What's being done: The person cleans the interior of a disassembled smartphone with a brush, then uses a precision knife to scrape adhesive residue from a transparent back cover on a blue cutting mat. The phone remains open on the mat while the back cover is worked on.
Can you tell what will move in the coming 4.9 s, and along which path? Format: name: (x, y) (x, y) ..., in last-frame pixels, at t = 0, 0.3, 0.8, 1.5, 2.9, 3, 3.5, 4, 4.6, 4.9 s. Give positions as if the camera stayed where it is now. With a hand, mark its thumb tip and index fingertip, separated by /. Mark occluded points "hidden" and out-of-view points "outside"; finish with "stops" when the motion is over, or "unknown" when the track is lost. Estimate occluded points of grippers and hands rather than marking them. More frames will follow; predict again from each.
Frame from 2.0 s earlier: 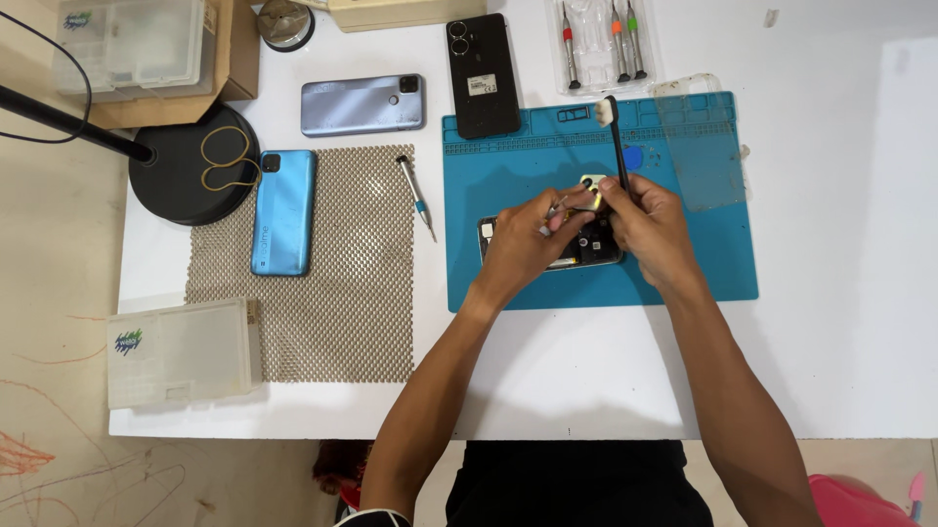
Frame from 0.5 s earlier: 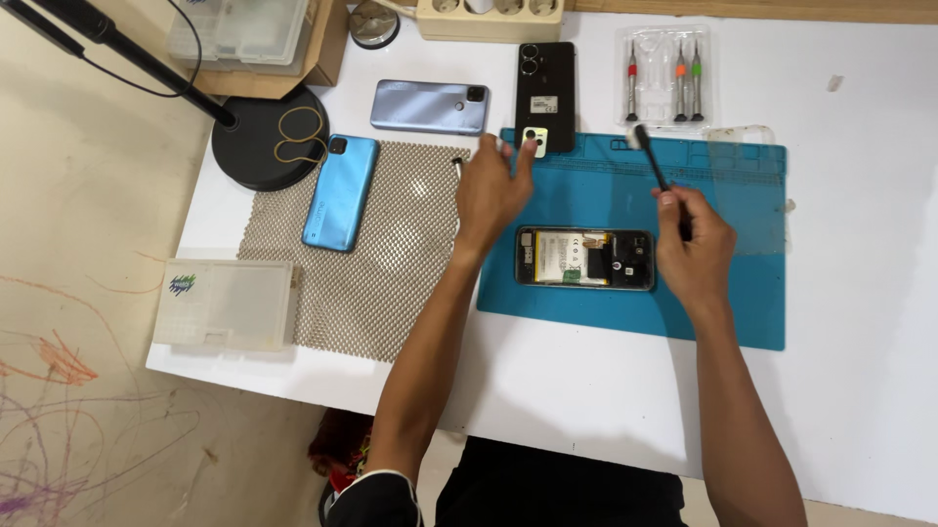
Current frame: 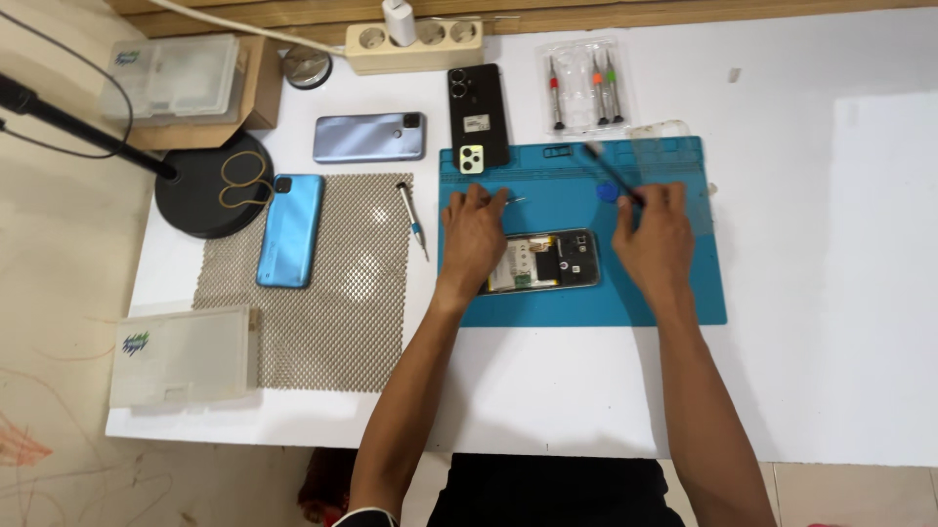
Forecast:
black cleaning brush: (621, 184) (682, 192) (726, 184) (707, 185) (696, 159) (650, 169) (609, 182) (618, 183) (672, 176) (689, 177)
transparent phone back cover: (670, 176) (671, 183) (682, 166) (652, 183) (611, 128) (610, 115) (622, 112) (621, 113) (694, 122) (618, 124)
left hand: (491, 217)/(502, 192) (523, 214)/(514, 180) (575, 213)/(573, 189) (598, 174)/(609, 164) (555, 137)/(571, 136) (553, 132)/(571, 128) (567, 135)/(585, 124) (572, 134)/(589, 131) (615, 175)/(618, 150) (614, 188)/(619, 164)
right hand: (622, 203)/(638, 194) (651, 208)/(713, 192) (712, 187)/(716, 184) (697, 189)/(699, 182) (662, 178)/(692, 150) (644, 182)/(654, 166) (610, 192)/(617, 186) (618, 188)/(621, 197) (623, 184)/(631, 187) (633, 180)/(656, 168)

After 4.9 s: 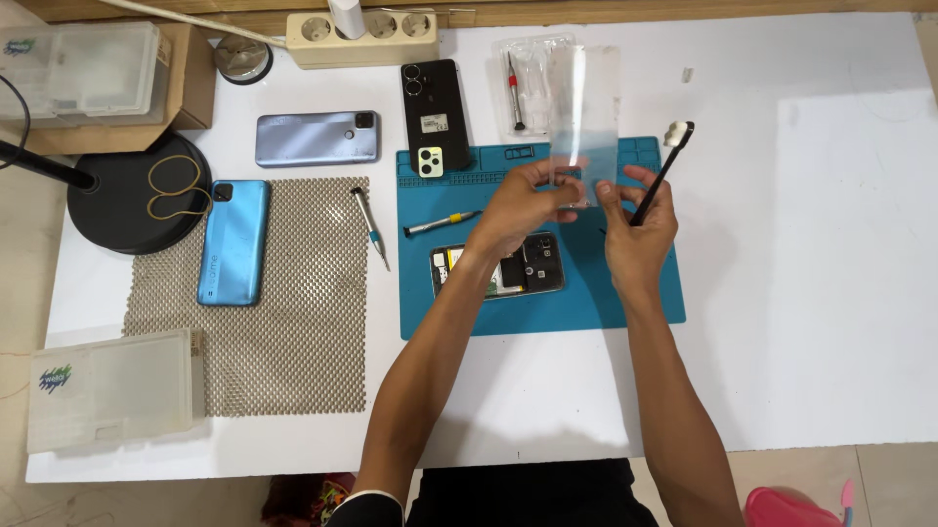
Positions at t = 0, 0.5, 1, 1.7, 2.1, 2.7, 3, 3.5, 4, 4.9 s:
black cleaning brush: (657, 181) (652, 176) (653, 173) (628, 181) (637, 179) (661, 192) (647, 206) (666, 211) (690, 217) (690, 217)
transparent phone back cover: (585, 126) (563, 111) (542, 135) (509, 178) (517, 191) (484, 157) (503, 159) (638, 147) (713, 138) (692, 139)
open smartphone with exposed battery: (498, 268) (498, 268) (498, 268) (498, 268) (498, 268) (498, 268) (498, 268) (500, 267) (534, 267) (628, 262)
left hand: (582, 192)/(586, 166) (582, 174)/(584, 160) (586, 175)/(589, 161) (559, 190)/(561, 176) (570, 200)/(566, 182) (531, 187)/(531, 181) (539, 199)/(534, 187) (506, 320)/(498, 226) (555, 309)/(524, 239) (651, 273)/(591, 238)
right hand: (602, 185)/(623, 172) (599, 186)/(612, 165) (601, 190)/(595, 184) (578, 196)/(570, 196) (596, 182)/(576, 201) (656, 206)/(658, 200) (623, 197)/(632, 183) (650, 176)/(640, 170) (722, 169)/(708, 166) (698, 173)/(691, 167)

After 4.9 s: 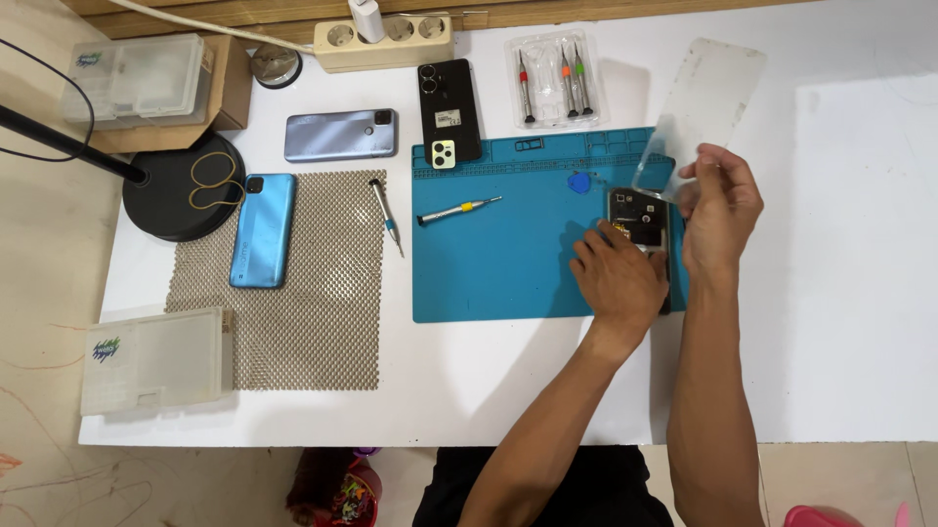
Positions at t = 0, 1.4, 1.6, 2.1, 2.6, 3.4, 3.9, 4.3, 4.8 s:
transparent phone back cover: (698, 123) (525, 235) (514, 243) (514, 237) (516, 229) stops
yellow-banded precision screwdriver: (460, 209) (466, 259) (461, 268) (464, 267) stops
left hand: (661, 259)/(599, 225) (481, 254)/(475, 249) (470, 268)/(464, 256) (471, 271)/(471, 256) (481, 267)/(476, 242) (482, 266)/(476, 236) (479, 272)/(474, 245) (477, 273)/(475, 245) (486, 267)/(479, 239)
right hand: (704, 156)/(698, 151) (532, 229)/(569, 180) (523, 240)/(550, 192) (487, 259)/(507, 211) (492, 259)/(506, 212) stops

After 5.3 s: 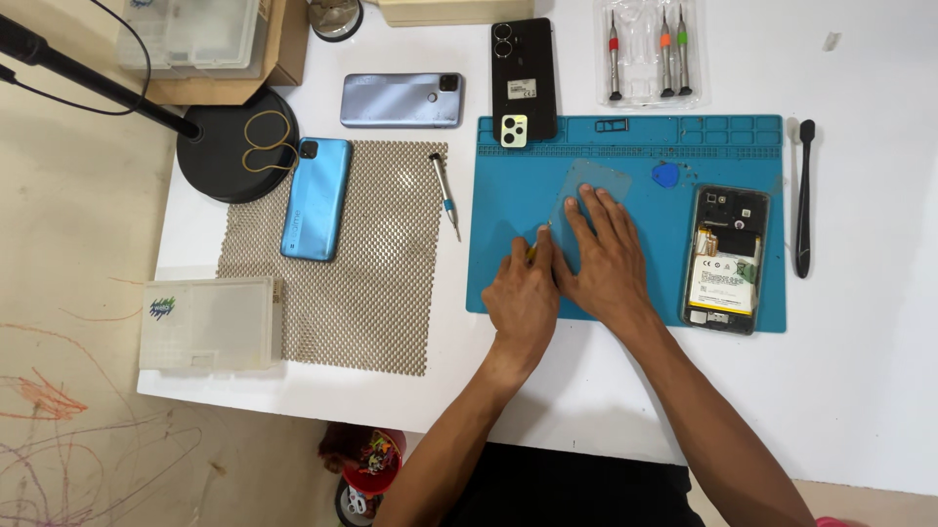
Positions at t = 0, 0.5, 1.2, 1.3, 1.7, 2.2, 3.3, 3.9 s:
yellow-banded precision screwdriver: (529, 256) (534, 248) (536, 245) (533, 252) (534, 251) (535, 240) (535, 229) (548, 225)
left hand: (541, 260)/(537, 227) (551, 251)/(543, 219) (553, 248)/(545, 218) (552, 249)/(543, 222) (552, 249)/(543, 221) (555, 244)/(545, 212) (549, 239)/(547, 201) (568, 247)/(549, 200)
right hand: (551, 250)/(572, 202) (559, 246)/(570, 203) (560, 247)/(573, 202) (560, 245)/(573, 202) (561, 245)/(575, 202) (561, 249)/(574, 203) (561, 249)/(574, 201) (582, 213)/(581, 200)

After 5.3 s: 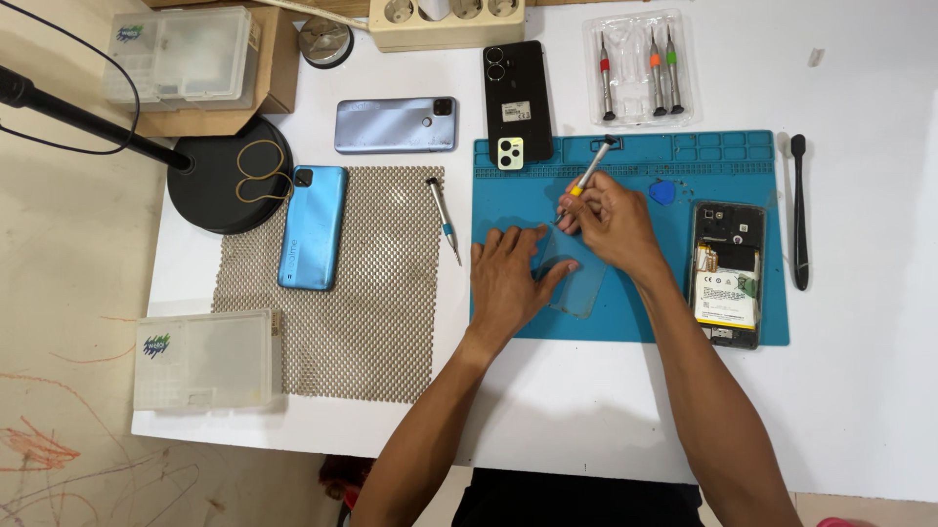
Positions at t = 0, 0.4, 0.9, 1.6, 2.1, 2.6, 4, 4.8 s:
transparent phone back cover: (580, 259) (581, 260) (583, 259) (585, 256) (586, 257) (587, 255) (596, 264) (599, 263)
yellow-banded precision screwdriver: (583, 180) (590, 176) (595, 173) (600, 168) (603, 166) (610, 160) (652, 158) (645, 172)
left hand: (577, 271)/(544, 232) (579, 273)/(545, 232) (579, 272)/(544, 232) (579, 271)/(547, 234) (581, 272)/(549, 235) (579, 272)/(547, 237) (581, 283)/(554, 261) (586, 285)/(550, 261)
right hand: (564, 199)/(567, 194) (568, 195)/(572, 191) (571, 193)/(573, 190) (576, 186)/(579, 184) (579, 180)/(582, 178) (583, 179)/(583, 177) (626, 168)/(640, 156) (617, 175)/(630, 173)

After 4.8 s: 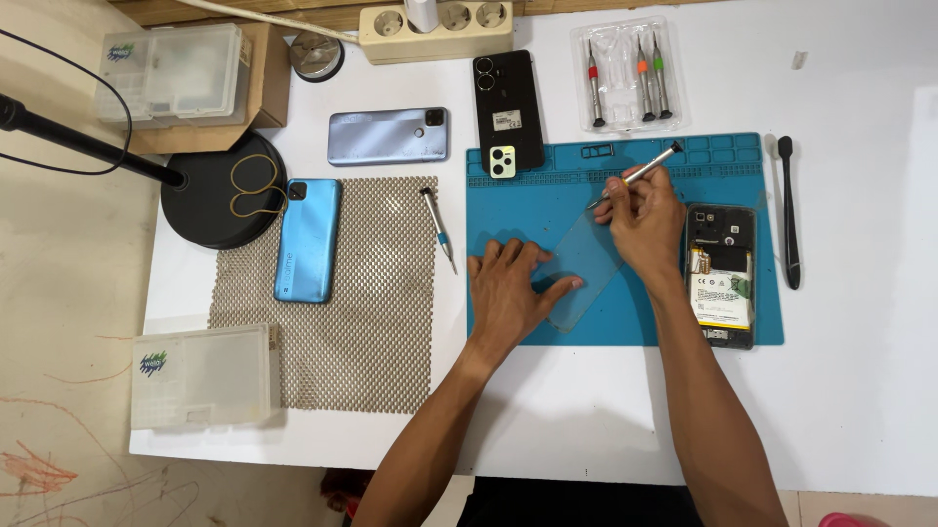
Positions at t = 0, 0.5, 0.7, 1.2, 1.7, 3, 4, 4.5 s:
yellow-banded precision screwdriver: (635, 176) (634, 171) (625, 174) (638, 168) (624, 173) (629, 172) (616, 180) (615, 180)
right hand: (607, 179)/(620, 177) (608, 173)/(619, 176) (604, 176)/(615, 178) (611, 171)/(622, 173) (601, 178)/(612, 178) (604, 177)/(617, 177) (590, 188)/(604, 184) (590, 189)/(603, 185)

